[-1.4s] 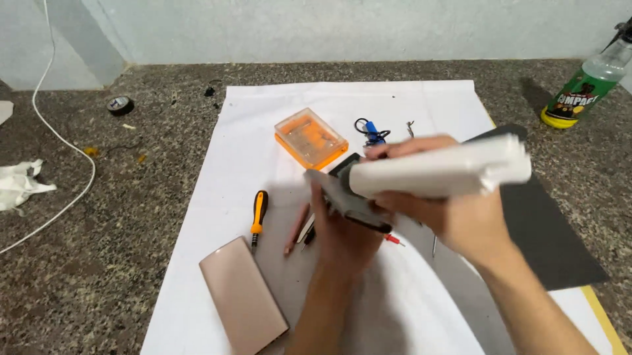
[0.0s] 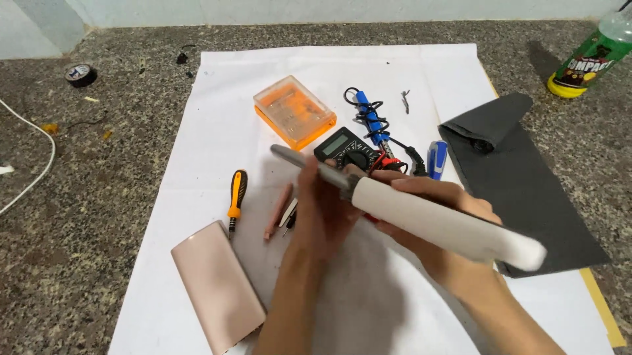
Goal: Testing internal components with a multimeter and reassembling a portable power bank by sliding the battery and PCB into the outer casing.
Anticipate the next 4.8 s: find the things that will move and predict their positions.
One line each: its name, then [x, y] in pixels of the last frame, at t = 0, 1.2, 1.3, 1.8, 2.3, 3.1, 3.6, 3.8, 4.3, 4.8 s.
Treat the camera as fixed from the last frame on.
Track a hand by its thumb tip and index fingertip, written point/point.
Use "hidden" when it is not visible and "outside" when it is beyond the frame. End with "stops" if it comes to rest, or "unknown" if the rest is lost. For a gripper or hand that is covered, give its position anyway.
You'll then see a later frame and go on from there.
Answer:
silver power bank casing: [312, 168] [300, 168] [303, 167] [297, 171] [302, 168] [295, 169] [295, 167] [294, 168] [301, 162] [304, 161]
white and black battery pack: [442, 223] [424, 205] [429, 202] [423, 197] [426, 201] [415, 205] [415, 189] [410, 194] [412, 210] [389, 235]
left hand: [307, 157]/[336, 170] [299, 156]/[322, 167] [300, 155]/[324, 168] [295, 154]/[321, 166] [305, 157]/[324, 164] [302, 160]/[316, 165] [297, 154]/[314, 165] [297, 158]/[314, 164] [307, 158]/[323, 163] [298, 153]/[327, 163]
right hand: [374, 219]/[397, 185] [368, 213]/[383, 179] [367, 213]/[389, 176] [373, 208]/[385, 170] [370, 212]/[379, 171] [366, 218]/[373, 175] [368, 205]/[373, 168] [361, 207]/[371, 169] [356, 216]/[366, 176] [374, 220]/[354, 191]

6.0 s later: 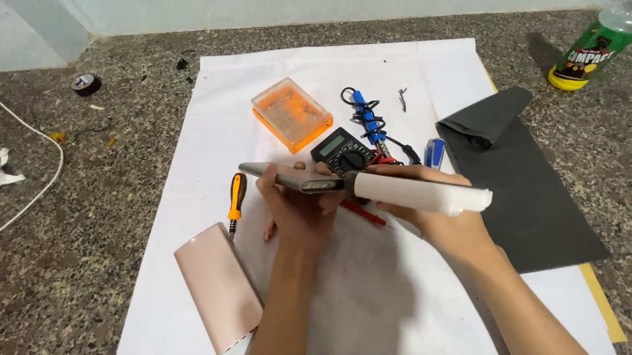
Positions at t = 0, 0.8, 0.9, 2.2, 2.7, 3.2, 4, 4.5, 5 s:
white and black battery pack: [418, 193] [421, 190] [430, 192] [415, 191] [415, 192] [413, 190] [423, 198] [421, 192] [418, 181]
left hand: [278, 164]/[306, 174] [296, 160]/[314, 164] [304, 160]/[328, 170] [287, 162]/[306, 169] [289, 159]/[308, 165] [286, 162]/[302, 165] [304, 165]/[319, 169] [293, 162]/[311, 164] [292, 162]/[316, 171]
right hand: [377, 203]/[376, 173] [371, 206]/[375, 171] [371, 211]/[377, 173] [373, 206]/[375, 170] [370, 208]/[372, 171] [372, 206]/[374, 171] [372, 208]/[373, 172] [371, 209]/[373, 172] [363, 212]/[369, 173]

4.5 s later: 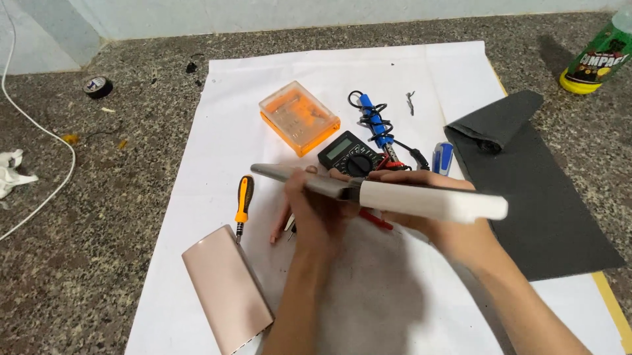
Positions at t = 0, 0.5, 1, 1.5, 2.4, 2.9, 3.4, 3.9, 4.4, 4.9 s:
left hand: [301, 168]/[318, 170] [300, 168]/[323, 177] [293, 168]/[311, 172] [303, 167]/[318, 172] [310, 166]/[322, 171] [304, 168]/[318, 175] [292, 167]/[311, 171] [309, 169]/[327, 177] [306, 170]/[324, 176] [306, 167]/[333, 175]

